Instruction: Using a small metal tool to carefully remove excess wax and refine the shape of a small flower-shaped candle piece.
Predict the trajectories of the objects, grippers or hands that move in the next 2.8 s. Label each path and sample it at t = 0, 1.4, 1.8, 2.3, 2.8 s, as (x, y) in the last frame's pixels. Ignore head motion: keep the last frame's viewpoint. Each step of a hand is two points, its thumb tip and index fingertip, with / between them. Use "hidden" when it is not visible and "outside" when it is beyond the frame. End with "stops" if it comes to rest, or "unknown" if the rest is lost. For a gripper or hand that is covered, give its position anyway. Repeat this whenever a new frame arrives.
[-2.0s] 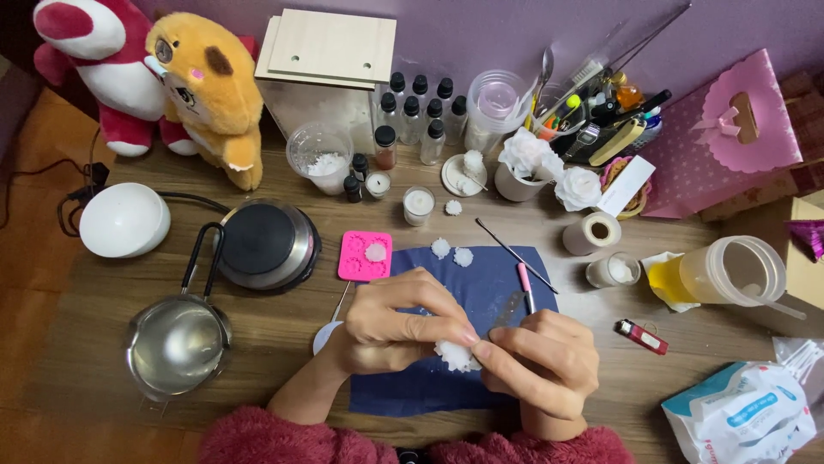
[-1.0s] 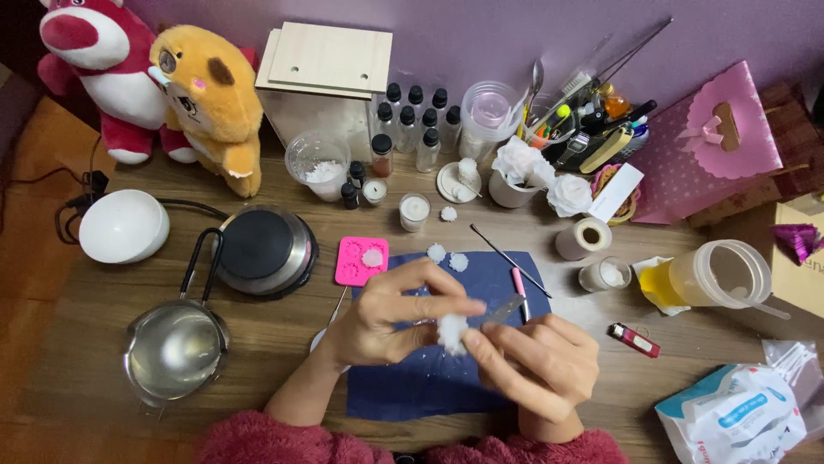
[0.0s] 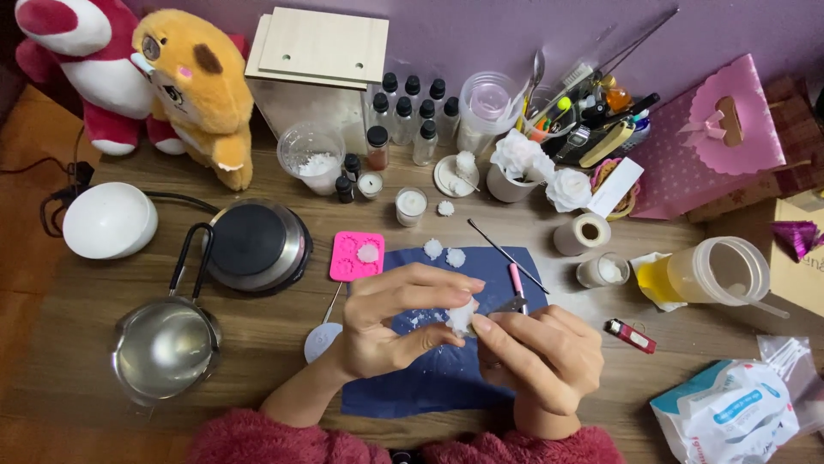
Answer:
large white wax flower: (461, 316) (451, 310) (440, 307) (440, 307) (448, 315)
small flat metal craft knife: (507, 309) (499, 345) (506, 347) (514, 351) hidden
left hand: (462, 340)/(465, 300) (453, 320)/(442, 308) (443, 335)/(431, 276) (448, 335)/(432, 289) (455, 343)/(449, 293)
right hand: (493, 333)/(481, 317) (491, 306)/(469, 305) (507, 325)/(477, 293) (504, 302)/(481, 309) (511, 308)/(480, 314)

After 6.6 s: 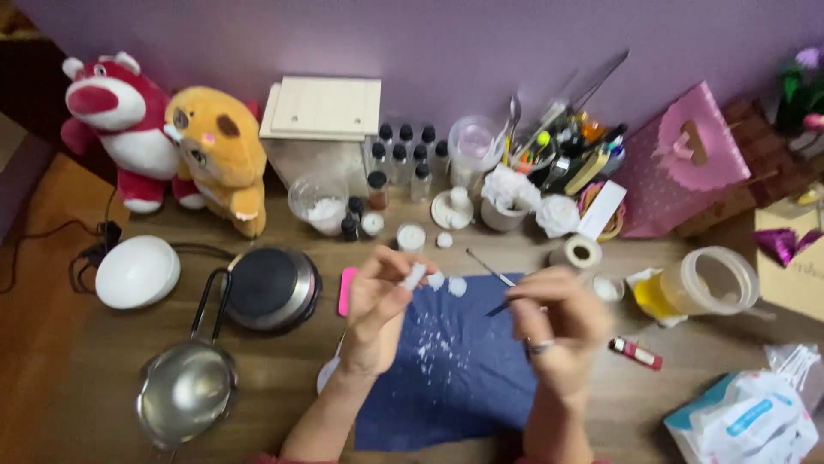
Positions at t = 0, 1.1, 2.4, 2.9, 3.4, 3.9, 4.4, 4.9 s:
large white wax flower: (413, 276) (431, 290) (425, 301) (425, 305) (427, 296) (430, 299) (408, 262) (424, 274)
small flat metal craft knife: (505, 304) (463, 308) (484, 298) (483, 300) (487, 294) (497, 292) (503, 297) (509, 303)
left hand: (410, 295)/(404, 279) (441, 296)/(435, 281) (421, 302)/(419, 301) (423, 310)/(419, 307) (423, 299)/(427, 299) (427, 300)/(432, 304) (409, 265)/(393, 239) (436, 292)/(419, 256)
right hand: (523, 292)/(521, 292) (483, 296)/(474, 299) (474, 308)/(467, 306) (477, 314)/(464, 309) (476, 304)/(468, 297) (482, 299)/(480, 297) (506, 322)/(451, 293) (482, 280)/(472, 281)

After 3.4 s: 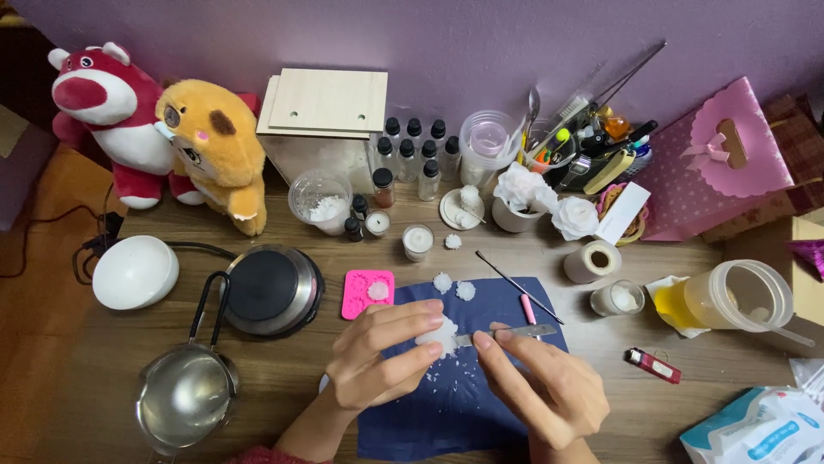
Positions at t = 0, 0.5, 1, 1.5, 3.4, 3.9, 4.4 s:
large white wax flower: (439, 336) (442, 340) (418, 295) (436, 308) (440, 280) (444, 294) (457, 286)
small flat metal craft knife: (506, 335) (517, 332) (524, 338) (530, 344) (459, 308) (461, 314) (477, 313)
left hand: (435, 338)/(439, 343) (438, 339)/(445, 348) (420, 300)/(402, 269) (449, 329)/(431, 288) unknown
right hand: (493, 345)/(484, 338) (500, 339)/(498, 338) (525, 360)/(465, 327) (500, 316)/(488, 316) (452, 283)/(452, 293) (452, 297)/(453, 306) (471, 293)/(471, 303)

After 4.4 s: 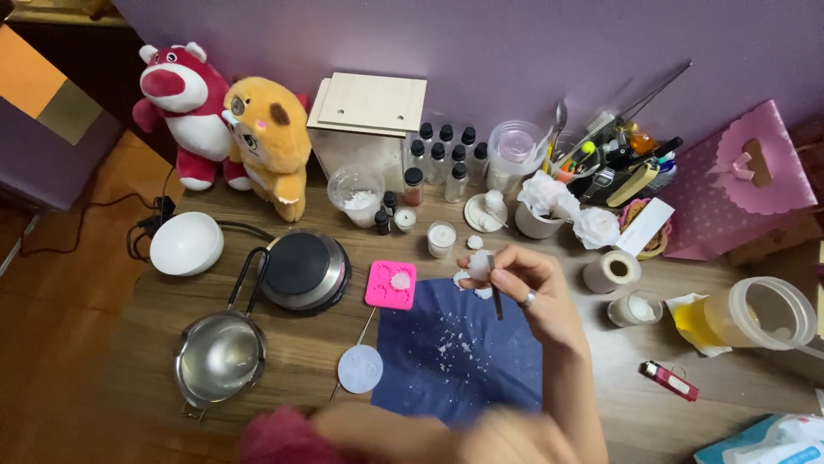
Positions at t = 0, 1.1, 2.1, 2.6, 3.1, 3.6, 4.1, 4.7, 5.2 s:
large white wax flower: (479, 266) (444, 266) (446, 281) (446, 282) (447, 289) (445, 289) (442, 292) (444, 299) (434, 297)
small flat metal craft knife: (496, 291) (517, 293) (468, 300) (470, 298) (475, 307) (473, 305) (473, 306) (471, 312) (472, 318)
left hand: outside/(631, 463) (454, 285)/(445, 248) (460, 307)/(444, 262) (453, 306)/(451, 260) (459, 320)/(447, 271) (460, 318)/(458, 269) (458, 323)/(456, 273) (457, 331)/(462, 279) (442, 325)/(450, 283)
right hand: (491, 272)/(491, 283) (493, 274)/(497, 278) (475, 296)/(474, 295) (480, 292)/(474, 293) (508, 297)/(477, 297) (510, 295)/(475, 295) (517, 300)/(475, 294) (478, 303)/(470, 309) (478, 313)/(470, 314)

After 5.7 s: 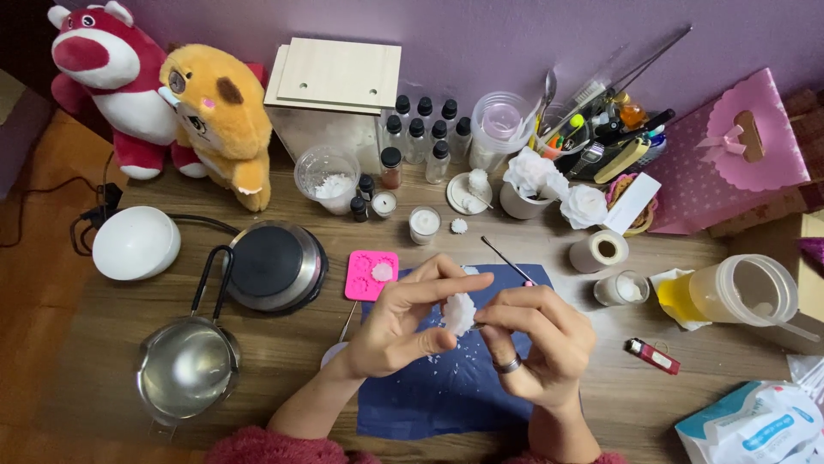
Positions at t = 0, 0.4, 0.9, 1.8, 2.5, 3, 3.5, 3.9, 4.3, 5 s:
large white wax flower: (458, 313) (459, 296) (465, 307) (465, 313) (464, 310) (468, 305) (467, 305) (456, 298) (443, 291) (445, 297)
small flat metal craft knife: (480, 325) hidden hidden hidden (516, 335) (516, 330) (515, 325) (515, 321) (540, 329) (533, 327)
left hand: (456, 338)/(486, 280) (453, 315)/(476, 272) (464, 329)/(477, 286) (464, 338)/(476, 299) (465, 331)/(476, 296) (470, 329)/(476, 293) (472, 328)/(470, 292) (464, 315)/(458, 283) (451, 310)/(445, 274) (453, 316)/(448, 280)
right hand: (490, 319)/(480, 317) (490, 304)/(485, 301) (493, 305)/(486, 308) (505, 316)/(483, 317) (522, 343)/(484, 317) (490, 311)/(480, 321) (477, 314)/(476, 320) (483, 312)/(487, 320) (501, 309)/(506, 326) (489, 309)/(491, 318)

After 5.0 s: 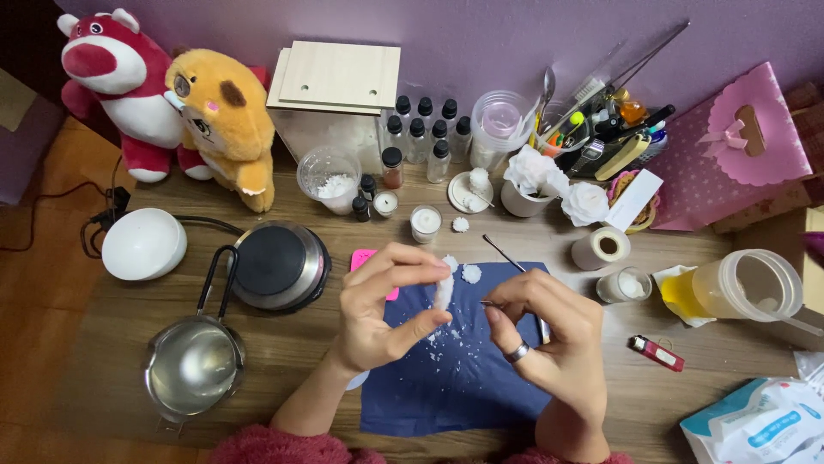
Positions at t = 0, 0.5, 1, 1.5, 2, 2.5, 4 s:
large white wax flower: (443, 293) (452, 301) (446, 306) (460, 311) (465, 313) (466, 315) (462, 300)
small flat metal craft knife: (530, 321) (534, 325) (483, 311) (482, 318) (482, 319) (481, 323) hidden
left hand: (452, 311)/(446, 275) (461, 324)/(451, 281) (460, 330)/(451, 285) (465, 330)/(463, 288) (466, 333)/(466, 294) (466, 332)/(467, 299) (462, 310)/(461, 288)

